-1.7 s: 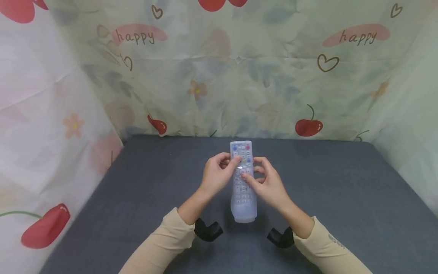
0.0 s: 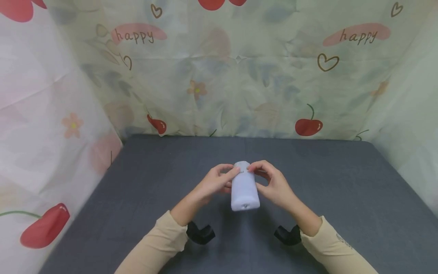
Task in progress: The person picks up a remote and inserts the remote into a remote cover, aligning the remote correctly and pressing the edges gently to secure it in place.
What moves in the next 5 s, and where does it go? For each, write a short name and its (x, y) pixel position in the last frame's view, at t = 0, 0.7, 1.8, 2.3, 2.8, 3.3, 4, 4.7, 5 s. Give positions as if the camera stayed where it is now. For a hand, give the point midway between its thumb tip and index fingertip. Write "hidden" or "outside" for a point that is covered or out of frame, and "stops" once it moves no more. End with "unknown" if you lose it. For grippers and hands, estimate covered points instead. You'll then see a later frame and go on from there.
white remote control: (244, 184) (244, 188) (240, 190) (239, 193) (238, 195) stops
translucent silicone remote cover: (244, 186) (244, 193) (240, 196) (239, 197) (238, 199) stops
right hand: (249, 176) (251, 167) (247, 172) (249, 173) (246, 175) (247, 179) (251, 172) stops

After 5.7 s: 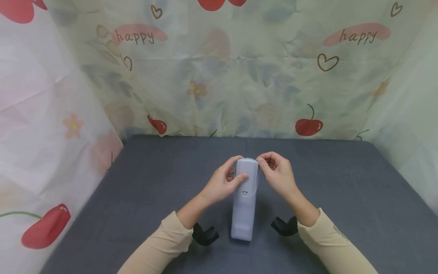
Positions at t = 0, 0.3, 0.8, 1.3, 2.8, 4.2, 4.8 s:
white remote control: (244, 199) (247, 198) (246, 194) (244, 192) (246, 191) (251, 196) (251, 201)
translucent silicone remote cover: (244, 201) (248, 199) (246, 195) (244, 193) (246, 192) (251, 197) (251, 202)
left hand: (246, 166) (247, 165) (247, 163) (244, 161) (245, 161) (239, 172) (236, 169)
right hand: (256, 159) (258, 155) (257, 158) (253, 162) (251, 160) (249, 166) (248, 168)

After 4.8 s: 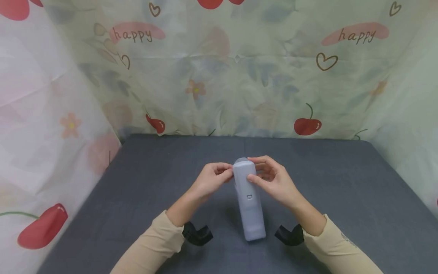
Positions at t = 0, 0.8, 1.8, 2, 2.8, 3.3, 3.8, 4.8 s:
white remote control: (250, 201) (251, 196) (245, 195) (243, 194) (244, 197) (243, 201) (243, 206) (237, 200)
translucent silicone remote cover: (250, 202) (250, 197) (245, 196) (243, 194) (244, 198) (243, 202) (243, 206) (237, 200)

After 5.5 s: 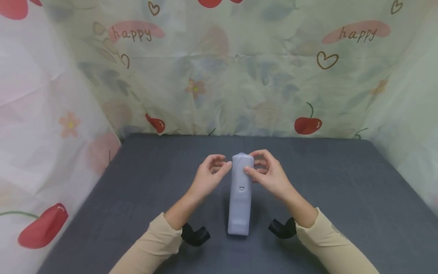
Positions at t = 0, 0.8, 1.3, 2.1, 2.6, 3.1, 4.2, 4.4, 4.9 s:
left hand: (229, 160) (236, 168) (238, 169) (237, 167) (237, 166) (236, 166) (231, 158) (231, 159) (229, 153)
right hand: (246, 163) (250, 158) (250, 158) (246, 162) (246, 166) (248, 161) (241, 170) (241, 171) (243, 169)

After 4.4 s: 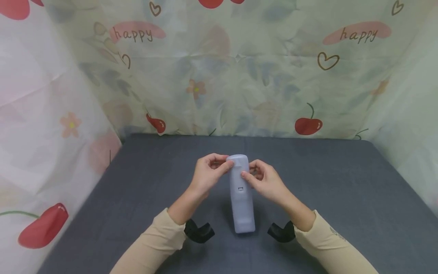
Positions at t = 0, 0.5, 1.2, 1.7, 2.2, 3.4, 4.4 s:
white remote control: (242, 193) (240, 191) (241, 177) (240, 176) (240, 176) (241, 171) (245, 177)
translucent silicone remote cover: (242, 193) (240, 191) (241, 177) (240, 176) (240, 176) (241, 171) (245, 177)
left hand: (231, 160) (230, 153) (235, 170) (231, 170) (230, 172) (233, 173) (238, 187)
right hand: (242, 172) (244, 169) (245, 175) (245, 185) (245, 188) (246, 175) (249, 179)

